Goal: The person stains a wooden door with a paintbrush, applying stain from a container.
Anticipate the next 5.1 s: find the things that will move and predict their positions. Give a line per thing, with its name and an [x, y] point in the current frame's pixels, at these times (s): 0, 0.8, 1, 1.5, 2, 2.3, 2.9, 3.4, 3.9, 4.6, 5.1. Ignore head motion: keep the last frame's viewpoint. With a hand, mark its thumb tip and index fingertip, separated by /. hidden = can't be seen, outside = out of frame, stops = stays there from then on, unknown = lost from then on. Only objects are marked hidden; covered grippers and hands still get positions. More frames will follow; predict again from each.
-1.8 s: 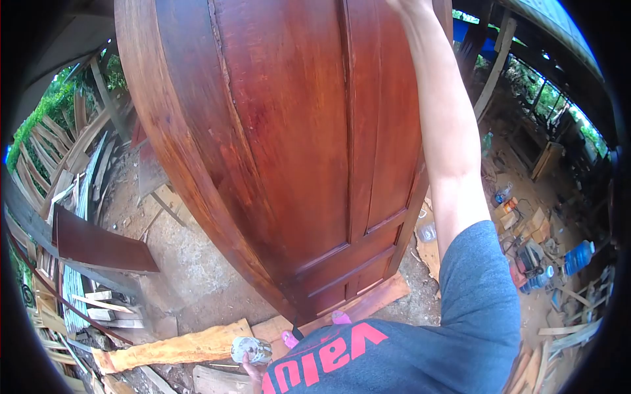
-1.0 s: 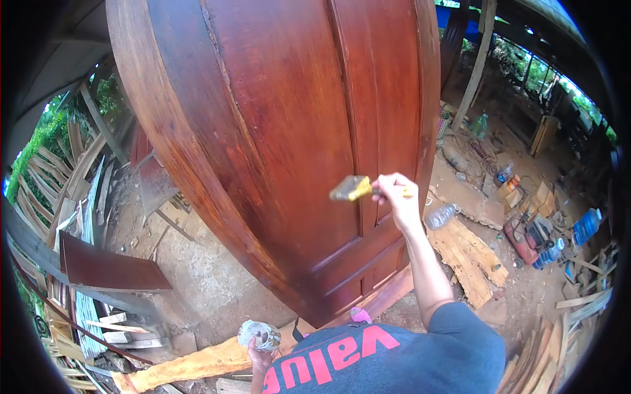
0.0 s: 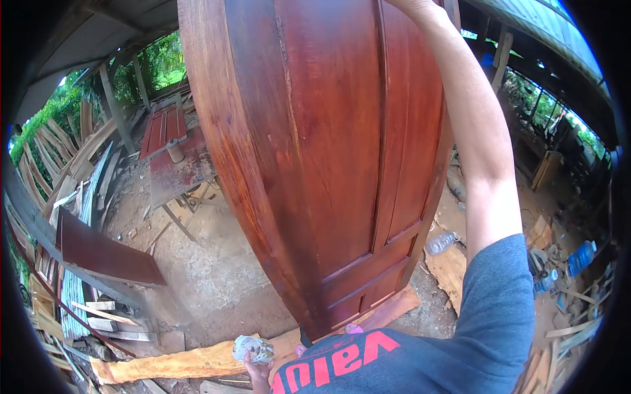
yellow-handled paintbrush: hidden [419, 128] [327, 233] [333, 268] [340, 244] [347, 269] [306, 314] [302, 290] [312, 367] [208, 337] [158, 305]
clear plastic stain container: [253, 350] [251, 347] [256, 349] [256, 365] [262, 351] [263, 363] [262, 361] [288, 387] [294, 389] [217, 365] [180, 351]
left hand: [245, 352]/[254, 346] [244, 349]/[253, 346] [249, 350]/[258, 348] [249, 364]/[260, 362] [255, 352]/[262, 351] [257, 363]/[265, 362] [257, 362]/[265, 358] [285, 389]/[289, 386] [294, 392]/[284, 390] [210, 365]/[210, 363] [175, 351]/[178, 351]
right hand: outside [415, 154]/[415, 147] [354, 240]/[352, 235] [351, 277]/[349, 272] [356, 269]/[346, 264] [360, 287]/[351, 282] [321, 330]/[311, 327] [316, 317]/[304, 316] [320, 366]/[317, 364] [210, 333]/[212, 335] [156, 296]/[159, 299]

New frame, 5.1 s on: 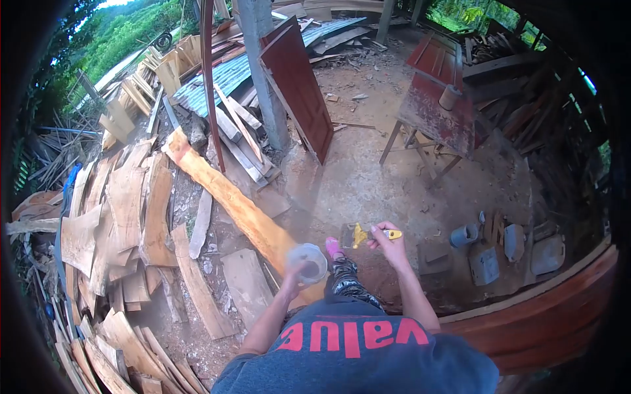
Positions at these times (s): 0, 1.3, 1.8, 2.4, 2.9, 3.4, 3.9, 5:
yellow-handled paintbrush: [364, 235] [308, 89] [305, 61] [315, 51] [314, 22] [334, 86] [324, 59] [328, 89]
clear plastic stain container: [307, 264] [260, 133] [270, 122] [309, 127] [318, 119] [322, 127] [323, 129] [320, 137]
left hand: [305, 262]/[302, 257] [256, 127]/[261, 136] [266, 116]/[270, 126] [305, 120]/[307, 131] [317, 113]/[316, 124] [320, 120]/[320, 132] [321, 123]/[320, 134] [317, 133]/[317, 141]
right hand: [374, 228]/[372, 232] [312, 81]/[309, 85] [312, 59]/[309, 63] [318, 53]/[317, 53] [319, 27]/[318, 27] [335, 84]/[333, 86] [330, 61]/[328, 62] [333, 89]/[332, 90]

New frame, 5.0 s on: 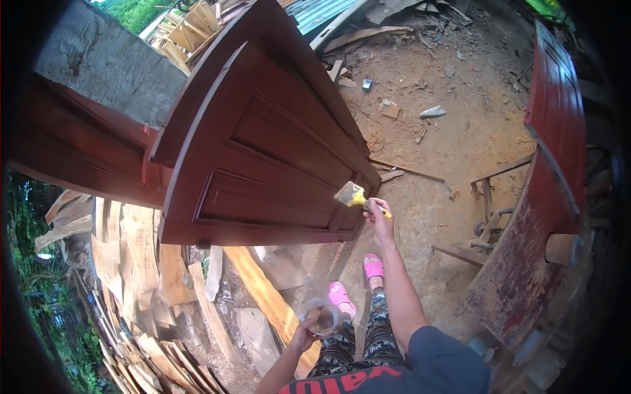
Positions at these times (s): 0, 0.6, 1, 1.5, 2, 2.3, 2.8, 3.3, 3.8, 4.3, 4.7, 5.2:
yellow-handled paintbrush: [361, 199] [357, 186] [320, 140] [369, 188] [262, 171] [349, 212] [230, 266] [345, 254] [301, 261] [379, 326] [399, 388] [450, 349]
clear plastic stain container: [319, 318] [324, 313] [327, 309] [330, 307] [329, 304] [319, 318] [300, 329] [295, 340] [296, 339] [314, 328] [367, 333] [426, 324]
left hand: [313, 318]/[317, 313] [318, 314]/[323, 309] [320, 311]/[324, 306] [324, 309]/[328, 305] [323, 306]/[326, 301] [313, 318]/[317, 313] [295, 334]/[300, 326] [290, 342]/[295, 335] [291, 341]/[298, 332] [312, 329]/[318, 323] [365, 340]/[360, 317] [435, 326]/[427, 293]
right hand: [371, 202]/[369, 200] [371, 192]/[370, 188] [355, 152]/[345, 148] [382, 188]/[381, 187] [307, 183]/[300, 172] [365, 214]/[361, 212] [266, 280]/[261, 271] [345, 255]/[345, 252] [314, 271]/[311, 264] [381, 326]/[381, 322] [408, 388]/[408, 381] [442, 359]/[446, 354]

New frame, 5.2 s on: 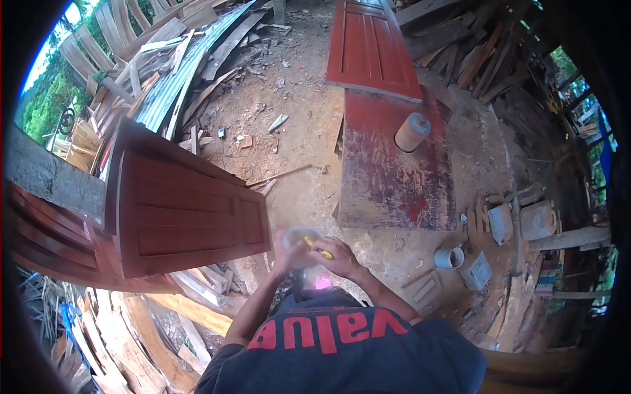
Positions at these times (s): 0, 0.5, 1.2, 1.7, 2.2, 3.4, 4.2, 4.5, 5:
yellow-handled paintbrush: [313, 244] [266, 148] [330, 69] [343, 58] [347, 35] [365, 32] [354, 48] [344, 57] [333, 77]
clear plastic stain container: [301, 246] [255, 165] [268, 86] [265, 68] [288, 41] [346, 21] [347, 21] [347, 22] [342, 26]
left hand: [301, 241]/[288, 228] [251, 157]/[248, 157] [265, 81]/[266, 83] [264, 61]/[262, 69] [287, 35]/[286, 41] [347, 16]/[349, 23] [348, 16]/[350, 23] [348, 17]/[350, 25] [342, 20]/[344, 27]
right hand: [313, 254]/[316, 250] [269, 150]/[272, 150] [329, 64]/[334, 67] [346, 54]/[349, 57] [347, 35]/[348, 35] [362, 32]/[364, 35] [354, 47]/[354, 49] [346, 57]/[350, 59] [334, 71]/[348, 75]

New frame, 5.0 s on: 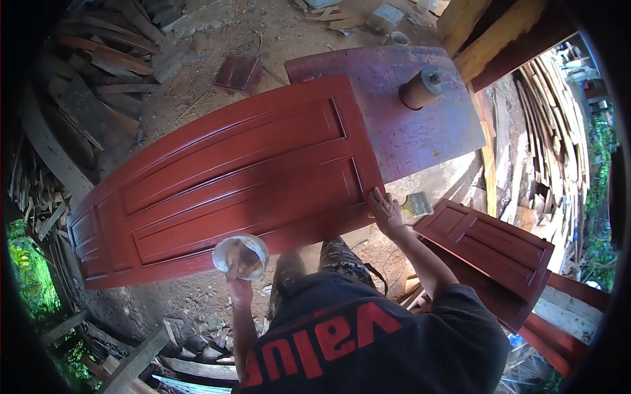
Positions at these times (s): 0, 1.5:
yellow-handled paintbrush: [404, 207] [376, 130]
clear plastic stain container: [241, 256] [264, 247]
left hand: [232, 263]/[234, 250] [257, 252]/[253, 240]
right hand: [369, 214]/[369, 191] [382, 154]/[377, 143]

